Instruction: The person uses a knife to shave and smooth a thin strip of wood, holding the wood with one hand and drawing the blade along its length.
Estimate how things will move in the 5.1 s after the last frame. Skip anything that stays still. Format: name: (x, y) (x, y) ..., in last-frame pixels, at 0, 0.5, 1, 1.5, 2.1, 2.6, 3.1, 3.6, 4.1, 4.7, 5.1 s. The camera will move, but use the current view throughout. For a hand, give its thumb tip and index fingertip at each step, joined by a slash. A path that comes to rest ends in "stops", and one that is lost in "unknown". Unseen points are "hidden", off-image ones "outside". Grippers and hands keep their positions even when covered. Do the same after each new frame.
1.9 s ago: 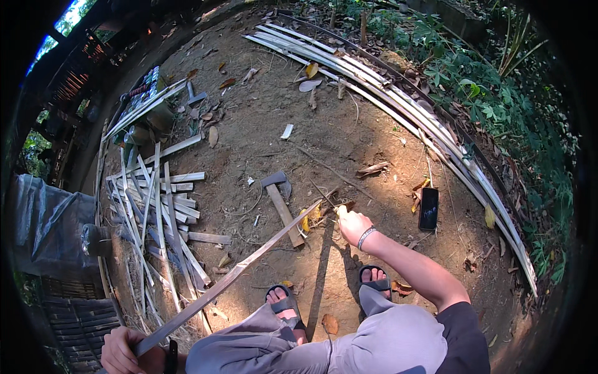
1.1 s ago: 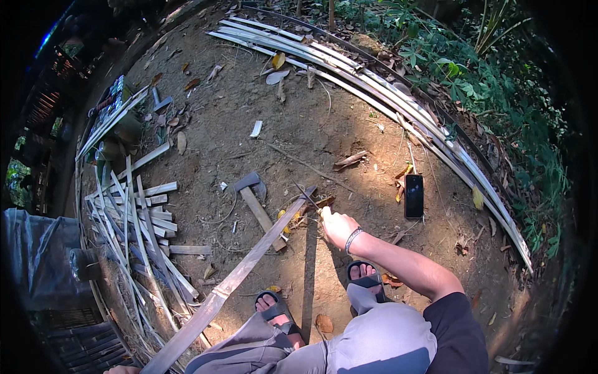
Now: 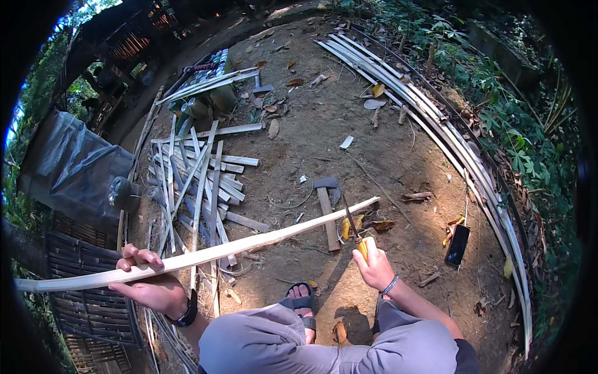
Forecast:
long thin bamboo strip: (201, 256) (217, 262) (234, 259) (243, 253) (253, 248) (257, 245) (254, 244) (259, 240) (268, 246) outside outside
curved knife with yellow handle: (356, 234) (328, 236) (349, 224) (324, 233) (342, 218) (364, 213) (337, 223) (327, 222) (336, 218) (160, 198) (151, 224)
left hand: (108, 285)/(128, 265) (112, 293)/(131, 281) (113, 298)/(134, 292) (109, 290)/(127, 284) (106, 285)/(126, 279) (107, 281)/(127, 280) (105, 278)/(124, 277) (104, 266)/(124, 269) (110, 291)/(124, 287) outside/(235, 330) outside/(260, 356)
right hand: (356, 251)/(363, 245) (333, 249)/(342, 246) (349, 237)/(357, 237) (327, 247)/(337, 246) (346, 232)/(351, 233) (359, 227)/(363, 227) (340, 236)/(346, 238) (336, 238)/(346, 238) (353, 231)/(369, 219) (211, 203)/(219, 189) (201, 235)/(205, 223)

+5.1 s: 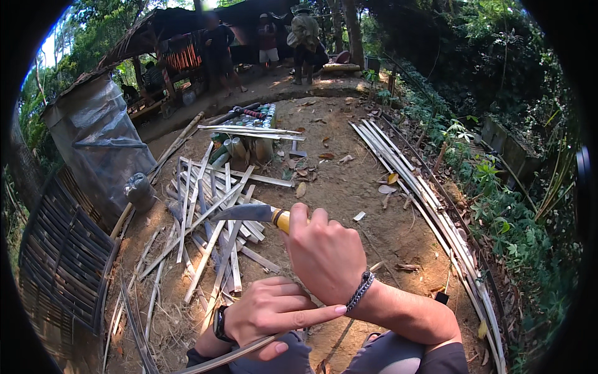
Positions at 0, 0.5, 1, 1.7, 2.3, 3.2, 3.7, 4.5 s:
long thin bamboo strip: (248, 349) (257, 342) (254, 348) (216, 240) (308, 116) (352, 140) (384, 160) (409, 189)
curved knife with yellow handle: (265, 214) (264, 225) (263, 225) (386, 184) (418, 130) (384, 136) (410, 138) (458, 116)
left hand: (293, 348)/(333, 303) (289, 342)/(324, 294) (292, 345)/(333, 306) (185, 223)/(215, 211) (292, 48)/(316, 73) (335, 98)/(361, 111) (220, 239)/(217, 235) (385, 255)/(390, 243)
right hand: (303, 230)/(310, 223) (291, 247)/(307, 222) (290, 247)/(306, 222) (379, 202)/(374, 209) (399, 138)/(402, 148) (359, 172)/(369, 166) (387, 170)/(393, 164) (427, 123)/(436, 128)

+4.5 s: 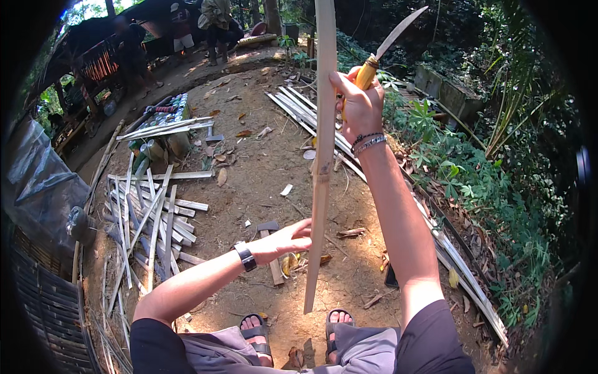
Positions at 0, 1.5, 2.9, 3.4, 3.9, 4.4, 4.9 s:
long thin bamboo strip: (323, 159) (167, 160) (107, 143) (112, 118) (111, 118) (119, 110) (110, 137)
curved knife with yellow handle: (376, 59) (339, 170) (253, 147) (203, 130) (202, 129) (206, 130) (258, 130)
left hand: (309, 244)/(320, 222) (168, 147)/(196, 161) (114, 127)/(135, 135) (171, 105)/(179, 111) (172, 109)/(176, 120) (176, 99)/(183, 105) (135, 118)/(163, 110)
right hand: (333, 74)/(348, 78) (334, 177)/(334, 191) (256, 174)/(272, 168) (207, 166)/(217, 160) (211, 164)/(220, 163) (212, 165)/(217, 165) (265, 148)/(262, 164)

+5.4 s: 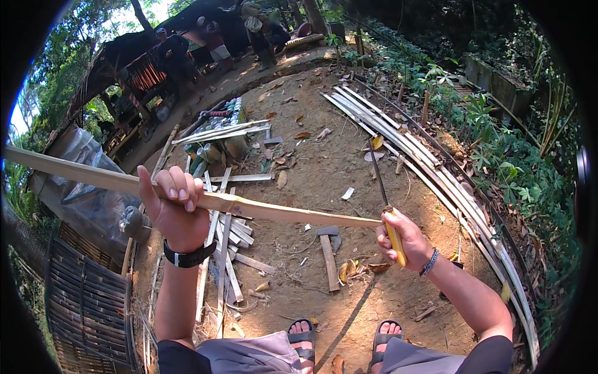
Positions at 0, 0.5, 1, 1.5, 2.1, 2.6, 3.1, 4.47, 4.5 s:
long thin bamboo strip: (210, 201) (183, 225) (164, 228) (225, 238) (270, 289) (277, 281) (296, 273) (190, 299) (190, 297)
curved knife with yellow handle: (387, 206) (341, 246) (368, 233) (360, 243) (331, 267) (366, 240) (343, 254) (342, 264) (350, 260)
left hand: (139, 169)/(168, 201) (131, 206)/(183, 253) (138, 211)/(182, 253) (127, 221)/(172, 265) (193, 336)/(230, 344) (211, 333)/(218, 340) (217, 342)/(216, 348) (160, 322)/(176, 331) (161, 319)/(177, 328)
right hand: (386, 215)/(385, 226) (346, 264)/(355, 261) (365, 239)/(370, 245) (362, 257)/(367, 256) (342, 278)/(353, 276) (368, 253)/(376, 258) (350, 267)/(360, 270) stops

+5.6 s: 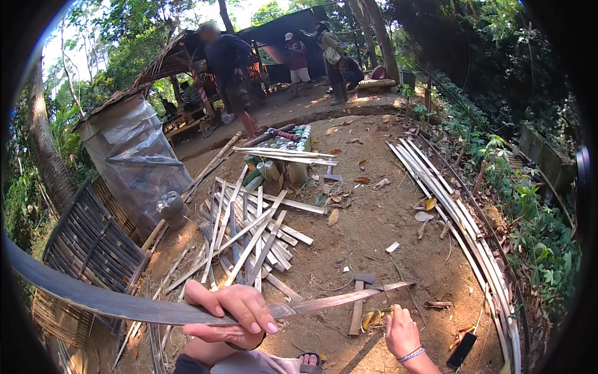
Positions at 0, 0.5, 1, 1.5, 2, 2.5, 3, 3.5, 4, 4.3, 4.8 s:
long thin bamboo strip: (229, 316) (253, 303) (209, 310) (270, 303) (286, 292) (295, 294) (295, 293) (285, 294) (287, 298) (276, 298) (269, 304)
curved knife with yellow handle: (390, 306) (368, 306) (381, 304) (358, 308) (383, 296) (398, 295) (367, 297) (355, 305) (354, 306) (359, 303) (364, 305)
left hand: (178, 328)/(213, 306) (152, 308)/(191, 296) (159, 317)/(198, 303) (146, 308)/(182, 296) (152, 284)/(183, 279) (151, 286)/(179, 283) (154, 285)/(175, 282) (150, 285)/(180, 283) (157, 298)/(195, 296) (146, 296)/(185, 290) (150, 307)/(186, 297)
right hand: (389, 319)/(398, 305) (367, 321)/(378, 305) (382, 321)/(389, 303) (361, 327)/(368, 308) (385, 311)/(392, 299) (396, 306)/(402, 296) (368, 316)/(376, 299) (356, 325)/(363, 306) (356, 328)/(365, 305) (363, 324)/(371, 305) (370, 326)/(375, 309)

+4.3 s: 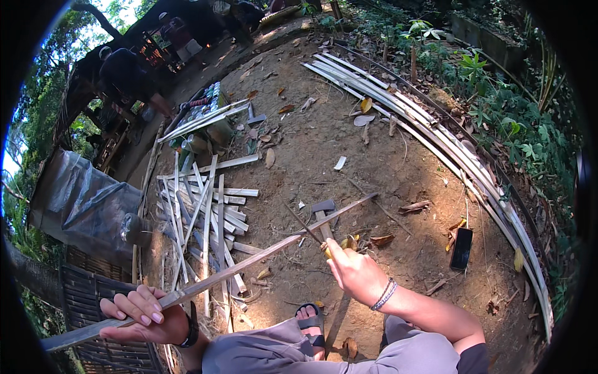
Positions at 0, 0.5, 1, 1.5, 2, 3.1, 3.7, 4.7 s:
long thin bamboo strip: (210, 280) (202, 291) (187, 301) (194, 298) (229, 280) (244, 267) (178, 293) (149, 313)
curved knife with yellow handle: (319, 242) (323, 244) (345, 229) (355, 224) (333, 244) (350, 223) (366, 213) (366, 213)
left hand: (105, 333)/(123, 314) (109, 341)/(126, 319) (114, 344)/(131, 319) (109, 351)/(125, 326) (109, 344)/(127, 322) (111, 341)/(125, 322) (106, 332)/(127, 311) (116, 342)/(132, 316)
right hand: (333, 265)/(334, 240) (339, 266)/(337, 244) (357, 249)/(359, 236) (363, 240)/(367, 233) (344, 266)/(347, 248) (356, 241)/(359, 233) (374, 228)/(377, 219) (372, 233)/(373, 225)

